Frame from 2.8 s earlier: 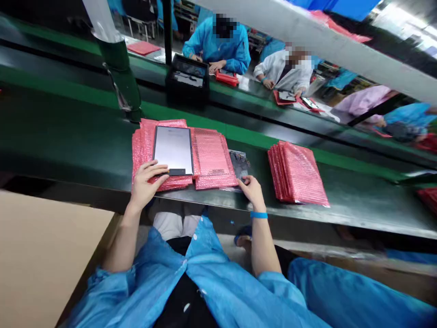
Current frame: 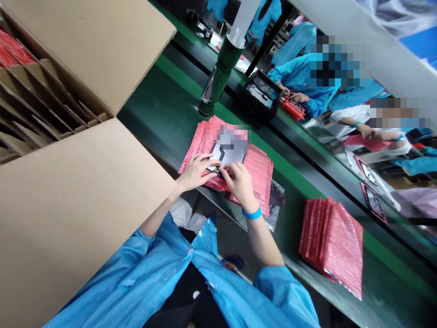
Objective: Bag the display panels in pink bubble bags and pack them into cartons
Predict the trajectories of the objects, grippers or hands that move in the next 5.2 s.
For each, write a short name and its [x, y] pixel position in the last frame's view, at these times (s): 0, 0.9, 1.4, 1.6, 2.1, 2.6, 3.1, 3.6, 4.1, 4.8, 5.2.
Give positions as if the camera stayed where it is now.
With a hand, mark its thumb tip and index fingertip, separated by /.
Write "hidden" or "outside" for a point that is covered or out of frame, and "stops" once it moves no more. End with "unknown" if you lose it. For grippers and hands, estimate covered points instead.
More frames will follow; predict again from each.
pink bubble bag: [258, 175] [258, 175] [258, 175] [258, 175] [256, 182] [267, 189] [273, 164] [263, 153] [226, 150] [231, 128] [231, 128]
display panel: hidden hidden hidden hidden hidden hidden hidden [249, 196] [239, 177] [226, 150] [261, 147]
left hand: [215, 173]/[221, 164] [213, 173]/[221, 165] [218, 176]/[221, 166] [231, 197]/[235, 192] [240, 215]/[241, 209] [248, 210]/[244, 205] [278, 174]/[279, 173] [260, 142]/[264, 143] [228, 136]/[222, 117] [205, 162]/[210, 151] [204, 162]/[209, 153]
right hand: [221, 170]/[221, 171] [219, 180]/[215, 169] [244, 199]/[249, 187] [252, 200]/[247, 195] [241, 208]/[249, 191] [286, 201]/[275, 194] [275, 226]/[273, 210] [257, 209]/[250, 206] unknown

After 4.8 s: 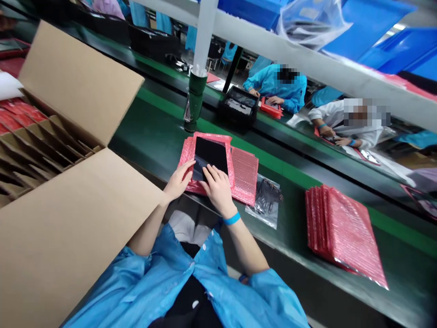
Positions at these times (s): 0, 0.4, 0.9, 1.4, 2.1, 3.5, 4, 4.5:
display panel: [210, 159] [237, 150] [210, 167] stops
black flex cable: hidden hidden hidden hidden hidden [215, 161] [202, 162] [197, 161]
left hand: [191, 173]/[195, 162] [191, 173]/[195, 164] [190, 174]/[198, 165] [202, 186]/[206, 184] [201, 185]/[201, 181] [201, 185]/[198, 181] [201, 185]/[198, 180] [198, 180]/[199, 181]
right hand: [200, 183]/[200, 169] [248, 160]/[240, 154] [221, 197]/[217, 196] [270, 210]/[273, 211] [275, 214]/[281, 219] [209, 168]/[212, 169] [198, 174]/[205, 178] [198, 174]/[203, 176]

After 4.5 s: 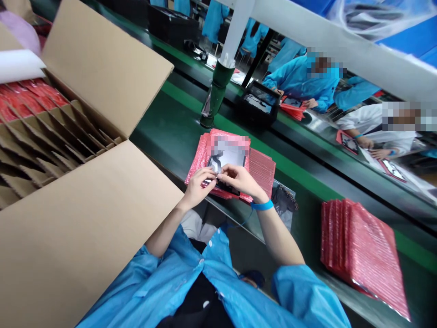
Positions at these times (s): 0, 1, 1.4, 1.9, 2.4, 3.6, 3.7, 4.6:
pink bubble bag: [262, 171] [262, 171] [262, 171] [262, 171] [262, 171] [262, 171] [262, 171] [276, 178]
left hand: [215, 180]/[215, 181] [216, 185]/[213, 173] [216, 185]/[213, 173] [217, 185]/[214, 172] [216, 186]/[220, 176] [216, 186]/[216, 177] [216, 186]/[216, 177] [233, 196]/[232, 189]
right hand: [217, 175]/[220, 176] [214, 177]/[222, 182] [213, 177]/[222, 181] [214, 178]/[220, 182] [218, 179]/[223, 182] [225, 190]/[215, 181] [225, 190]/[214, 181] [292, 195]/[283, 191]

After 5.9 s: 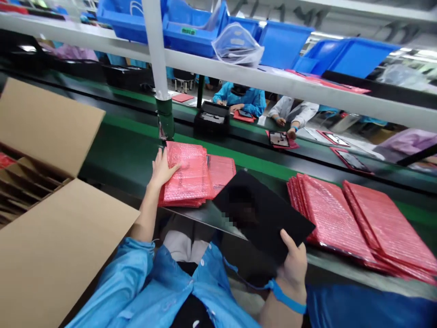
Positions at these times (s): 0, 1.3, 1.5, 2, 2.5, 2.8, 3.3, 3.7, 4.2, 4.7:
pink bubble bag: [186, 170] [169, 166] stops
display panel: [263, 216] [188, 167] [180, 166] stops
black flex cable: hidden hidden [248, 194] [237, 178] [182, 166] stops
left hand: [180, 164]/[170, 151] [184, 191]/[187, 186] [186, 189]/[190, 186] [186, 187]/[187, 187] [183, 190]/[180, 184] [182, 189]/[180, 184] [183, 189]/[181, 182] [182, 191]/[186, 179] stops
right hand: [278, 229]/[279, 221] [247, 202]/[252, 208] [246, 201]/[252, 208] [226, 189]/[230, 191] [181, 181]/[191, 182] [182, 182]/[190, 182] [182, 183]/[190, 183] [185, 184]/[190, 180] [193, 194]/[187, 189] [191, 198]/[184, 188]

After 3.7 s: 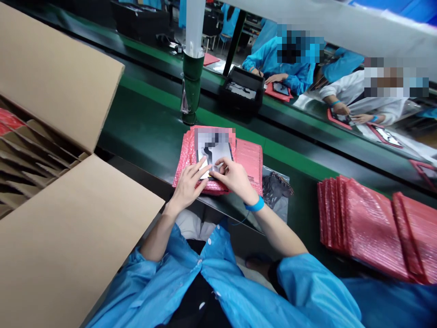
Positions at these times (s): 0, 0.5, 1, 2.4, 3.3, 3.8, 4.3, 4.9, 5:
pink bubble bag: [249, 161] [249, 161] [249, 161] [240, 155] [258, 170] [243, 168] [250, 173] [222, 163] [196, 148]
display panel: hidden hidden hidden hidden hidden hidden [268, 217] [306, 211] [291, 200]
left hand: [207, 179]/[212, 166] [206, 179]/[211, 170] [206, 179]/[211, 170] [236, 163]/[236, 151] [246, 157]/[240, 144] [241, 158]/[250, 155] [230, 142]/[238, 141] [212, 132]/[200, 120] [214, 143]/[204, 129]
right hand: [210, 171]/[215, 167] [217, 183]/[211, 177] [214, 188]/[208, 175] [264, 203]/[259, 187] [251, 195]/[249, 186] [263, 212]/[254, 200] [271, 226]/[270, 224] [318, 241]/[313, 244] [301, 230]/[297, 231]

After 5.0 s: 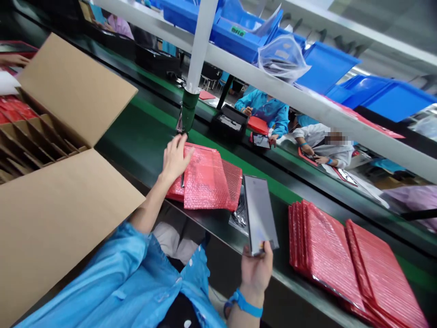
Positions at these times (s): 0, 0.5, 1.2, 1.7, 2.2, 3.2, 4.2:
display panel: [260, 214] [207, 165] [200, 173] stops
black flex cable: hidden hidden hidden [252, 207] [214, 170] [193, 168] [193, 168]
left hand: [198, 155]/[192, 143] [186, 166]/[185, 155] [192, 190]/[193, 189] [191, 190]/[191, 188] [190, 190]/[191, 178] stops
right hand: [265, 239]/[262, 241] [209, 178]/[206, 182] [246, 218]/[249, 222] [249, 211]/[250, 220] [198, 181]/[200, 185] [188, 179]/[194, 182] [191, 184]/[196, 185]

